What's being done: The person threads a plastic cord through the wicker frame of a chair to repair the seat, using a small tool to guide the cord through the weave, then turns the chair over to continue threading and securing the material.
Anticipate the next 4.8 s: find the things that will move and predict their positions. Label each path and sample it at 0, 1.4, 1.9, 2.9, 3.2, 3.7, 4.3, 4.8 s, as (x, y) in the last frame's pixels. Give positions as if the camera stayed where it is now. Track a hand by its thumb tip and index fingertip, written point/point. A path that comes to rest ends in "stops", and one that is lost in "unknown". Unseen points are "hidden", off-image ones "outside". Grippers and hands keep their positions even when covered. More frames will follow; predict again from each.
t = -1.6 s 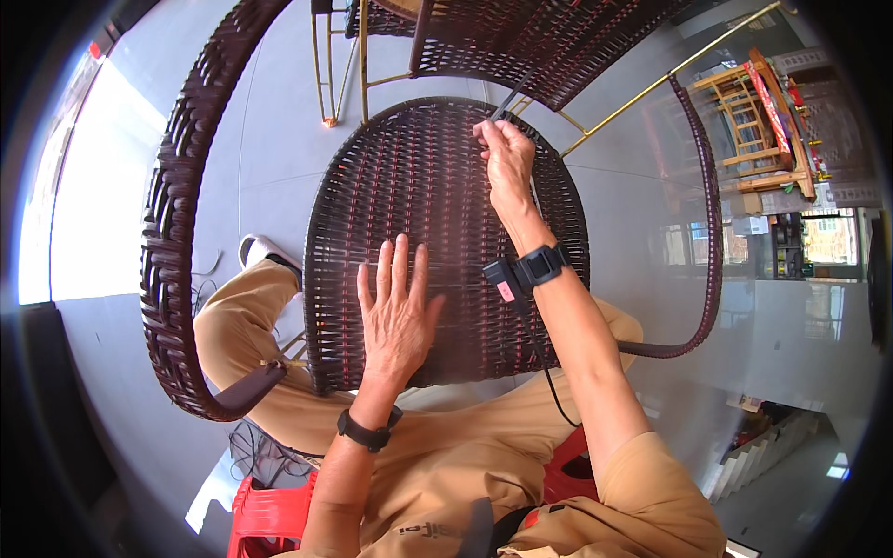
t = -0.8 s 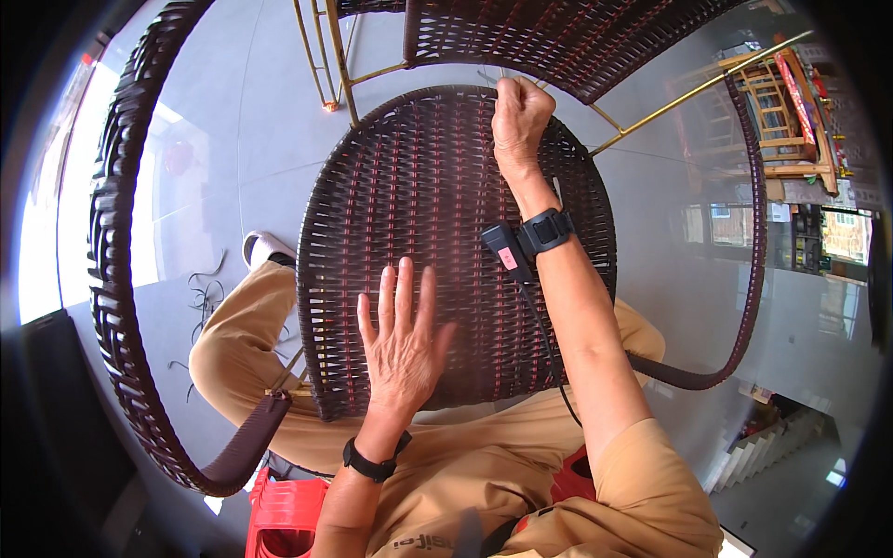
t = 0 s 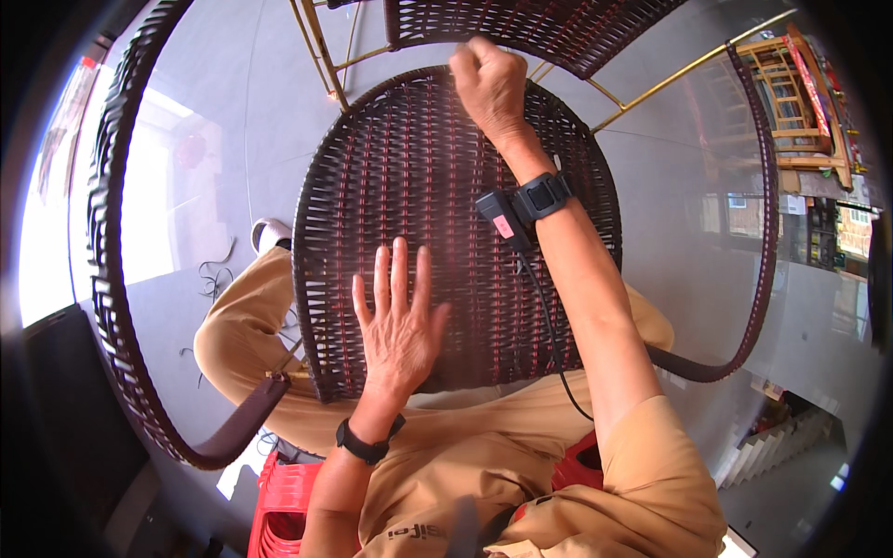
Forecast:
yellow-handled screwdriver: hidden (573, 238) (573, 238) (573, 238) (578, 212) (525, 167) (523, 163) (505, 154)
dark plastic cord: hidden (505, 77) (498, 83) (483, 97) (459, 114) (454, 124) (463, 132) (463, 132)
left hand: (442, 304)/(421, 251) (518, 236)/(474, 159) (507, 198)/(468, 141) (484, 114)/(492, 119) (461, 125)/(464, 133) (454, 132)/(460, 143) stops
right hand: (458, 49)/(467, 68) outside/(500, 22) (478, 33)/(479, 43) (554, 205)/(590, 168) (557, 215)/(569, 184) (512, 171)/(511, 147) (511, 163)/(507, 149) (502, 187)/(498, 146)

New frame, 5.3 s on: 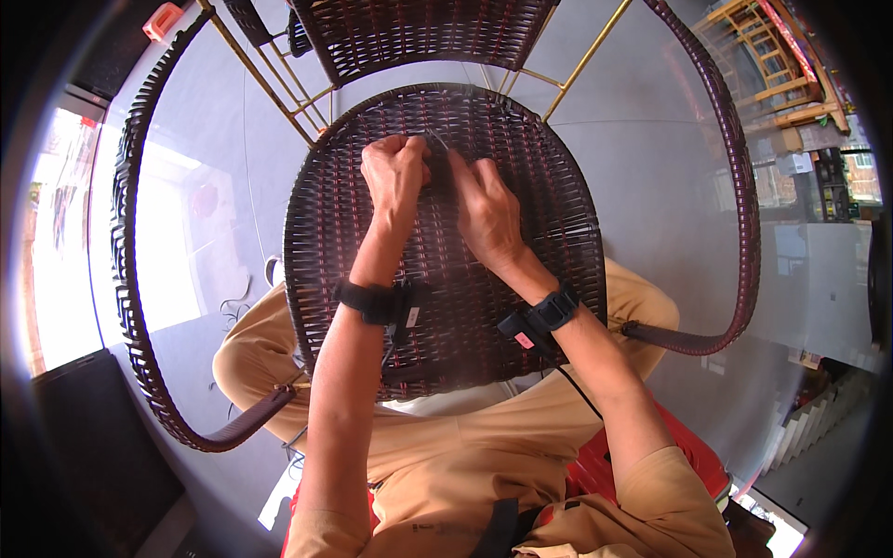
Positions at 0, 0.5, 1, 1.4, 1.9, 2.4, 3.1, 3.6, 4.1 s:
right hand: (471, 191)/(455, 149) (469, 191)/(453, 151) (468, 190)/(452, 152) (467, 188)/(453, 157) (466, 182)/(457, 158) (472, 160)/(470, 153) (464, 172)/(456, 139) (465, 176)/(450, 142) (465, 179)/(449, 143)

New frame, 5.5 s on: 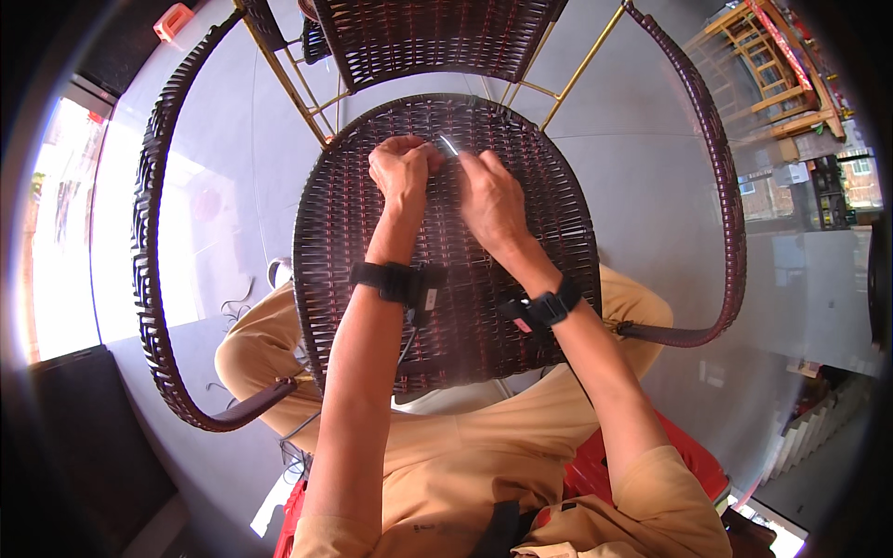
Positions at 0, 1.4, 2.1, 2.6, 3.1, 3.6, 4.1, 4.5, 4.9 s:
yellow-handled screwdriver: (460, 158) (454, 141) (452, 141) (452, 138) (453, 140) (454, 140) (455, 144) (468, 151) (497, 195)
dark plastic cord: (434, 145) (431, 133) (432, 131) (424, 122) (420, 132) (433, 142) (437, 143) (431, 131) (424, 104)
left hand: (427, 143)/(420, 140) (432, 153)/(423, 123) (432, 149)/(423, 123) (430, 144)/(417, 130) (424, 143)/(406, 128) (428, 140)/(423, 149) (424, 143)/(423, 149) (422, 136)/(418, 143) (413, 112)/(430, 103)
right hand: (472, 175)/(464, 153) (472, 167)/(459, 140) (469, 172)/(452, 137) (469, 171)/(452, 135) (472, 174)/(455, 139) (470, 172)/(456, 138) (471, 170)/(456, 141) (482, 177)/(476, 148) (500, 219)/(505, 188)

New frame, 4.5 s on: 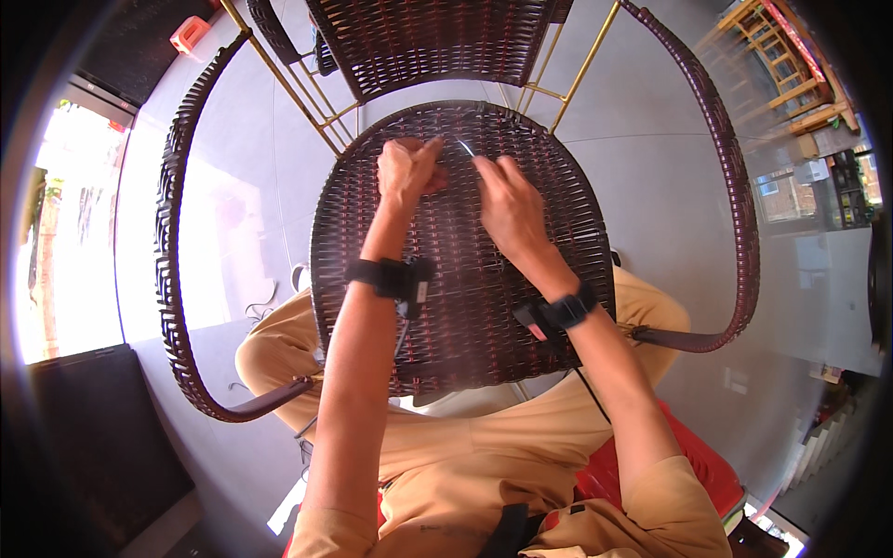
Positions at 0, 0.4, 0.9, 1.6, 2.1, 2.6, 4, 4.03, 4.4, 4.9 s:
yellow-handled screwdriver: (476, 159) (506, 202) (503, 207) (497, 205) (499, 206) (495, 208) (490, 214) (492, 214) (506, 185) (480, 149)
dark plastic cord: (441, 141) (432, 114) (433, 110) (444, 97) (435, 97) (433, 105) (418, 91) (416, 95) (417, 126) (426, 131)
left hand: (432, 146)/(429, 152) (422, 123)/(438, 113) (421, 123)/(431, 119) (425, 96)/(421, 89) (441, 108)/(425, 98) (435, 114)/(436, 115) (418, 91)/(422, 94) (416, 98)/(420, 102) (426, 131)/(429, 134) (428, 136)/(432, 141)
right hand: (490, 185)/(482, 157) (510, 226)/(513, 195) (515, 220)/(513, 197) (507, 224)/(510, 195) (512, 225)/(510, 202) (510, 224)/(509, 206) (505, 228)/(505, 214) (506, 228)/(505, 214) (512, 199)/(511, 175) (478, 151)/(473, 134)

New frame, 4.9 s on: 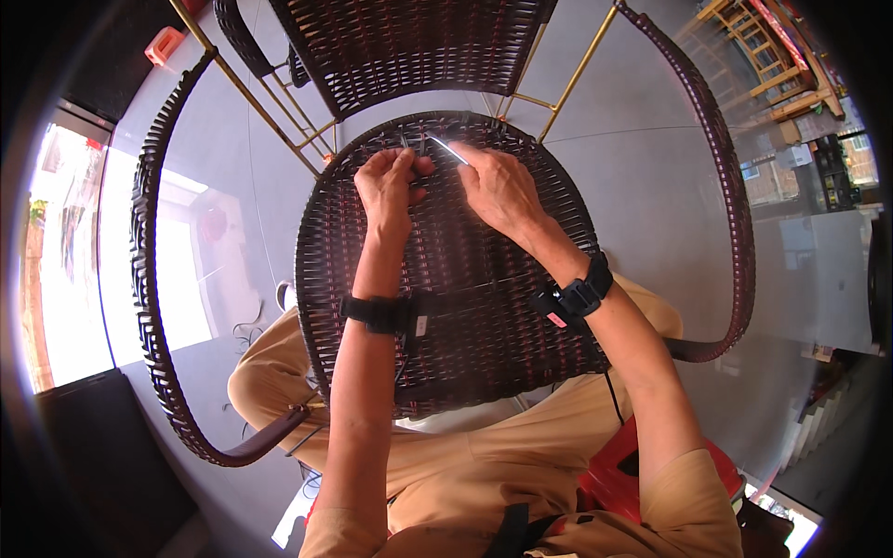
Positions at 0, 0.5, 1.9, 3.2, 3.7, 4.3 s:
yellow-handled screwdriver: (463, 160) (447, 151) (444, 154) (452, 139) (443, 140) (441, 144)
left hand: (409, 148)/(413, 154) (411, 147)/(415, 150) (418, 136)/(419, 143) (417, 138)/(421, 140) (419, 139)/(421, 143) (419, 140)/(412, 134)
right hand: (462, 163)/(456, 145) (456, 165)/(450, 149) (461, 177)/(452, 153) (460, 142)/(453, 131) (454, 148)/(452, 146) (460, 169)/(449, 144)

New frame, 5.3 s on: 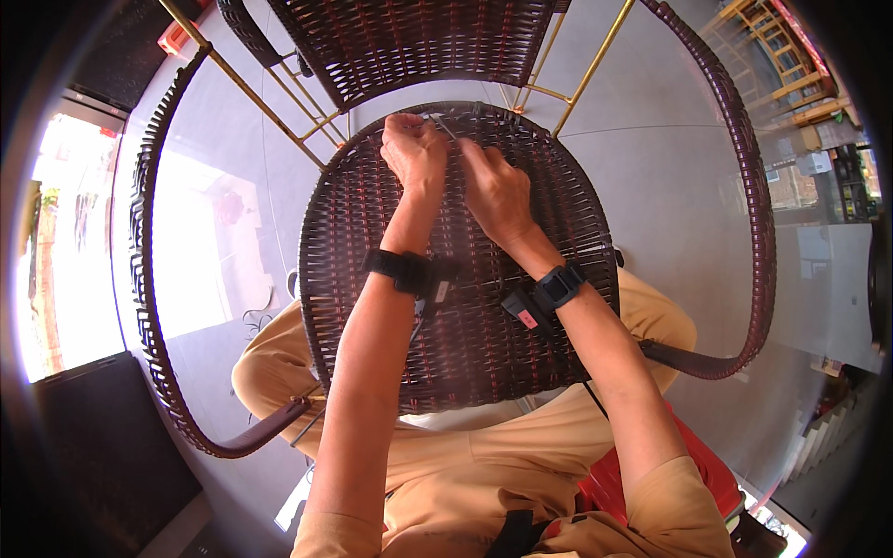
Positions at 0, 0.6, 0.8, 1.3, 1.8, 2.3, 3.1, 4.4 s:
dark brown wicker chair: (458, 255) (458, 255) (458, 255) (458, 255) (458, 255) (458, 255) (458, 255) (446, 272)
yellow-handled screwdriver: (458, 139) (455, 139) (460, 138) (455, 138) (512, 199) (529, 243) hidden hidden
left hand: (427, 124)/(417, 122) (431, 135)/(418, 126) (438, 138)/(421, 128) (433, 128)/(413, 121) (431, 125)/(406, 122) (402, 249)/(400, 235) (363, 269)/(365, 255) (417, 343)/(430, 321)
right hand: (473, 162)/(465, 143) (469, 164)/(461, 140) (472, 163)/(463, 140) (470, 160)/(463, 140) (526, 227)/(521, 197) (558, 282)/(562, 254) (705, 548)/(710, 548) (731, 300)/(726, 287)

